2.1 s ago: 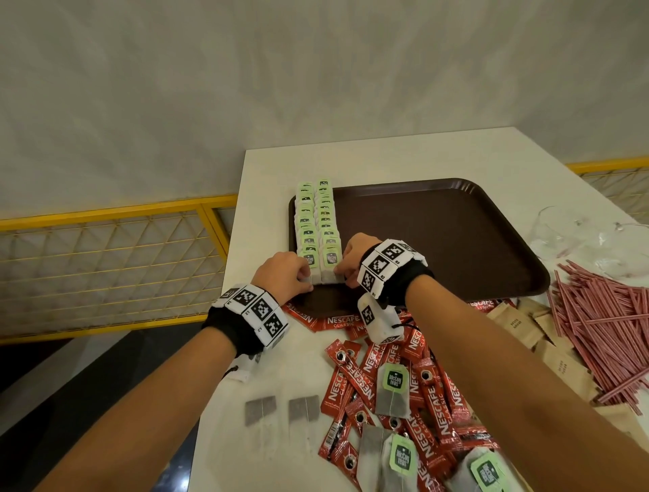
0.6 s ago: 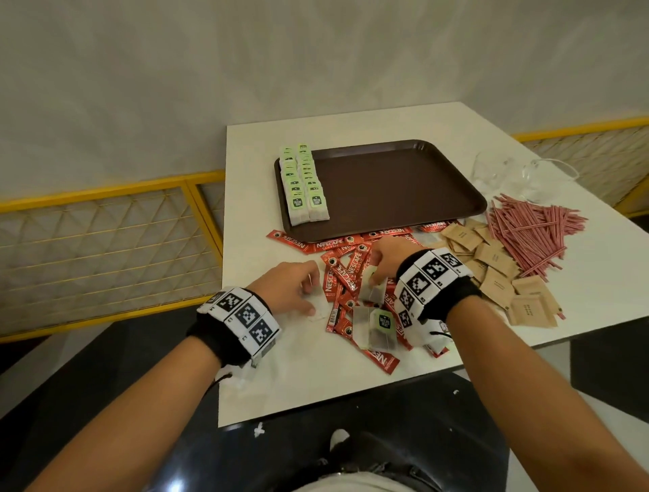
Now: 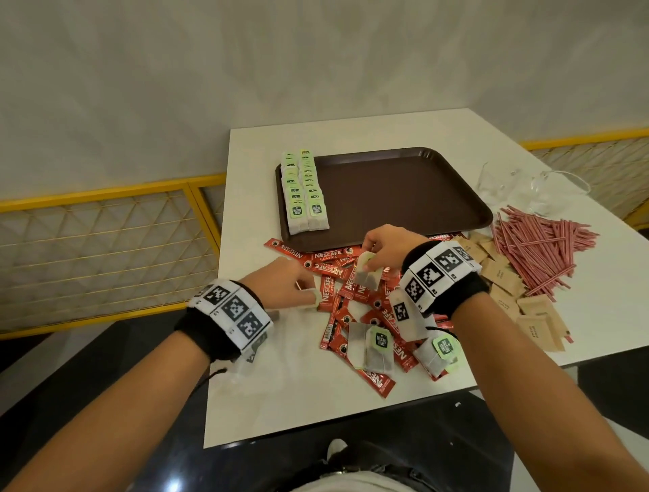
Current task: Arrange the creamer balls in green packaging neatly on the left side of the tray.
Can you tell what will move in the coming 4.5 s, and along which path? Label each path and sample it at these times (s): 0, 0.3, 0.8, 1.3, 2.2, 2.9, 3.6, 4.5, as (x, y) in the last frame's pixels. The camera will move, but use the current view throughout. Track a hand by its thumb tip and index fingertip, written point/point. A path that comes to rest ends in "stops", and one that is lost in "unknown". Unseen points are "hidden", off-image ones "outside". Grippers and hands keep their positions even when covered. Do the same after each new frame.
green-tagged tea bag: (312, 297) (310, 250) (301, 216) (297, 222) (298, 222) (300, 218) (297, 224) (297, 224)
green-tagged tea bag: (367, 271) (357, 245) (327, 215) (318, 220) (318, 220) (319, 218) (317, 223) (317, 223)
left hand: (319, 292)/(315, 293) (301, 240)/(311, 236) (297, 208)/(301, 201) (295, 214)/(294, 206) (303, 236)/(299, 217) (304, 230)/(299, 218) (298, 335)/(304, 296) (321, 318)/(305, 300)
right hand: (363, 267)/(360, 255) (359, 239)/(347, 235) (328, 213)/(323, 209) (316, 217)/(321, 209) (312, 230)/(323, 226) (310, 223)/(322, 210) (361, 347)/(357, 319) (337, 344)/(336, 299)

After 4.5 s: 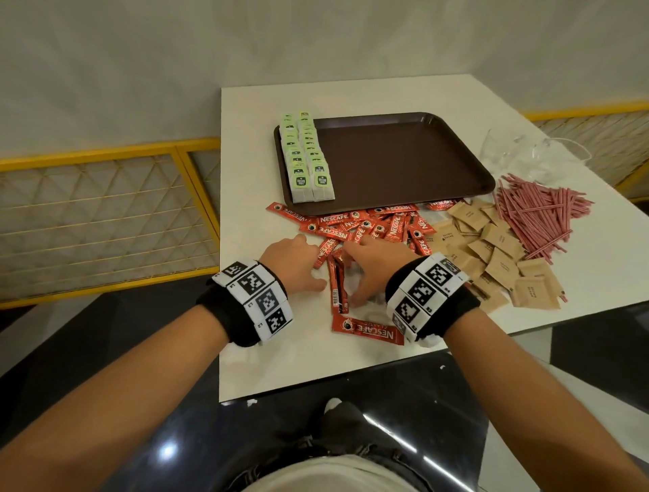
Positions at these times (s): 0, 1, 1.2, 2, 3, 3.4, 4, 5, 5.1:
green-tagged tea bag: hidden hidden (305, 262) (302, 190) (305, 192) (305, 191) (303, 189) (305, 188) (308, 185)
green-tagged tea bag: hidden (351, 247) (349, 233) (327, 191) (325, 193) (325, 192) stops
left hand: (329, 280)/(311, 263) (323, 248)/(308, 251) (312, 226)/(297, 235) (295, 177)/(303, 173) (311, 208)/(308, 172) (313, 198)/(305, 177) (307, 198)/(299, 179) (310, 198)/(305, 176) (323, 192)/(317, 173)
right hand: (346, 304)/(343, 262) (352, 249)/(346, 241) (349, 237)/(340, 221) (332, 182)/(330, 177) (323, 198)/(333, 177) (323, 195)/(333, 174) (320, 193)/(328, 175) (323, 181)/(331, 167) (324, 174)/(332, 159)

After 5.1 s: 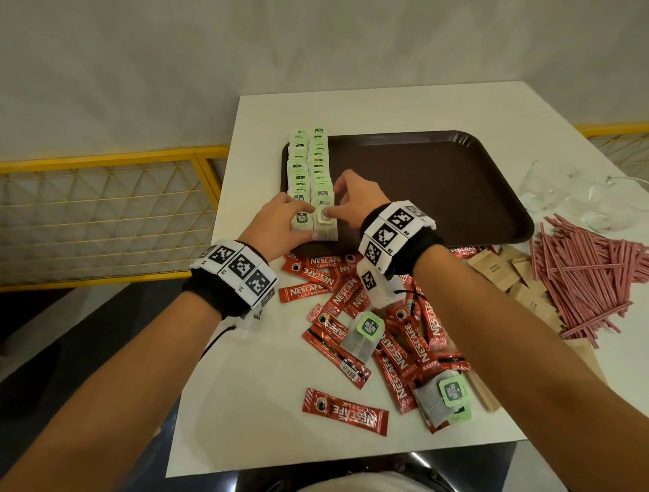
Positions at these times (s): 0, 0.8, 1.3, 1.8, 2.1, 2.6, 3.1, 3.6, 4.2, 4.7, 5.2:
green-tagged tea bag: (363, 336) (367, 326) (387, 338) (358, 304) (355, 272) (308, 230) (301, 225) stops
green-tagged tea bag: (443, 396) (443, 396) (447, 368) (451, 339) (453, 321) (373, 220) (327, 227) stops
left hand: (318, 232)/(315, 208) (372, 355)/(376, 311) (400, 362)/(395, 344) (373, 325)/(369, 312) (370, 290)/(368, 269) (299, 231)/(309, 210) (298, 218)/(306, 204) (302, 229)/(302, 199) (303, 239)/(302, 219) (305, 221)/(291, 195) (304, 226)/(297, 206)
right hand: (322, 211)/(335, 192) (422, 395)/(423, 352) (437, 386)/(451, 342) (432, 372)/(431, 320) (449, 323)/(446, 309) (375, 229)/(369, 211) (329, 232)/(332, 218) (323, 228)/(337, 210) (317, 233)/(336, 210) (318, 223)/(335, 205) (319, 227)/(338, 212)

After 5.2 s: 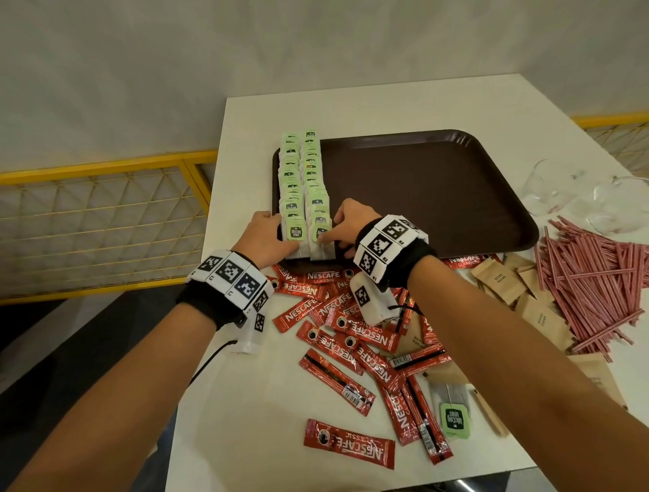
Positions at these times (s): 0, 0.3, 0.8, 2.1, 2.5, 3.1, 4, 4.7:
green-tagged tea bag: (321, 239) (321, 238) (321, 236) (347, 251) (347, 251) (347, 251) (347, 251) hidden
green-tagged tea bag: (452, 410) (452, 410) (452, 410) (462, 411) (463, 389) (428, 331) (413, 272) (345, 251)
green-tagged tea bag: hidden hidden hidden hidden hidden hidden (427, 248) (364, 255)
left hand: (299, 240)/(291, 217) (304, 256)/(290, 211) (303, 254)/(289, 209) (472, 436)/(468, 391) (474, 405)/(487, 399) (434, 331)/(463, 312) (410, 266)/(413, 259) (347, 253)/(340, 260)
right hand: (315, 241)/(333, 223) (316, 254)/(335, 224) (316, 253)/(332, 223) (474, 284)/(467, 279) (441, 277)/(466, 284) (444, 281)/(465, 279) (437, 259)/(449, 247) (360, 248)/(359, 226)

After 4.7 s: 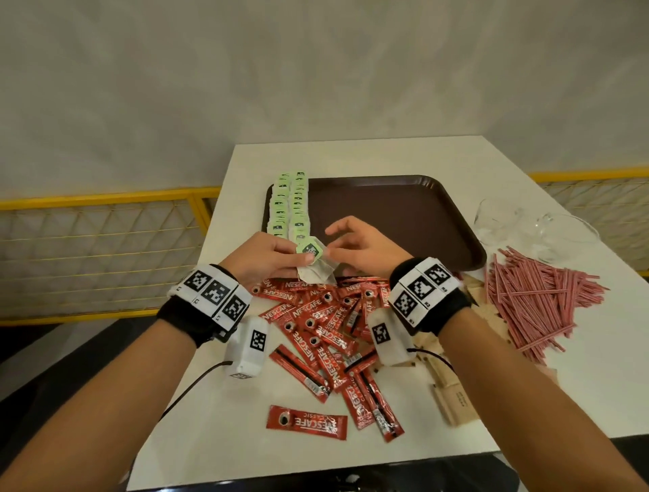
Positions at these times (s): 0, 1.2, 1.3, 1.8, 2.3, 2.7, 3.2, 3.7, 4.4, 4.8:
green-tagged tea bag: (313, 258) (272, 235) (273, 237) (274, 250) (279, 256) stops
green-tagged tea bag: (327, 260) (281, 240) (282, 243) (300, 248) (298, 253) (299, 252) (295, 253) (296, 254) (297, 255) (302, 257)
left hand: (313, 257)/(309, 265) (277, 221)/(276, 228) (276, 227)/(276, 229) (276, 246)/(266, 241) (278, 257)/(287, 240) (287, 267)/(288, 252) (285, 271)/(284, 259) (285, 268)/(282, 261) (283, 254)/(282, 242) (284, 246)/(272, 224)
right hand: (323, 253)/(323, 236) (282, 249)/(282, 244) (283, 253)/(282, 248) (300, 256)/(303, 253) (301, 264)/(304, 253) (302, 264)/(310, 248) (301, 265)/(310, 248) (302, 263)/(311, 249) (291, 251)/(301, 243) (299, 232)/(322, 218)

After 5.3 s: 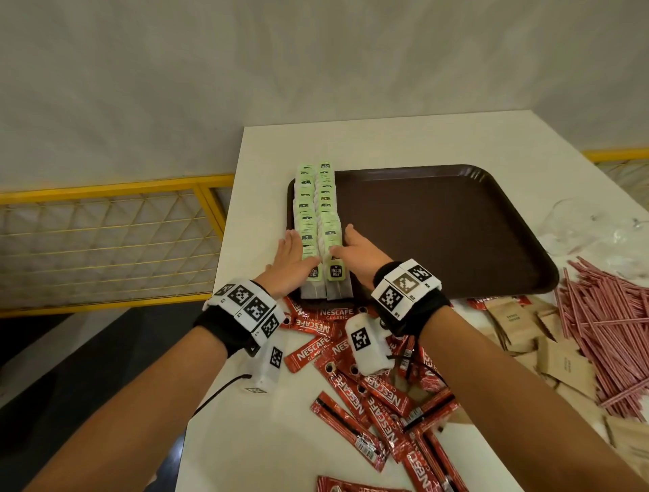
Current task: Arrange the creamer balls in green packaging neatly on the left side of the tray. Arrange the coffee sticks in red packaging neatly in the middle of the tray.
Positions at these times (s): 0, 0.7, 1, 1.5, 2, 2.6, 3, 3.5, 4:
bunch of red Nescafe coffee sticks: (340, 357) (340, 357) (340, 357) (340, 357) (340, 357) (340, 357) (340, 357) (340, 357) (353, 343)
left hand: (319, 256)/(294, 230) (309, 212)/(297, 207) (310, 208)/(297, 204) (303, 194)/(282, 187) (286, 213)/(294, 193) (289, 207)/(297, 184) (281, 193)/(287, 171) (351, 309)/(354, 292) (353, 385)/(349, 319)
right hand: (329, 248)/(353, 225) (324, 197)/(333, 201) (330, 190)/(344, 196) (333, 184)/(344, 188) (326, 169)/(330, 179) (325, 165)/(326, 179) (332, 164)/(330, 165) (367, 254)/(354, 254) (365, 391)/(357, 343)

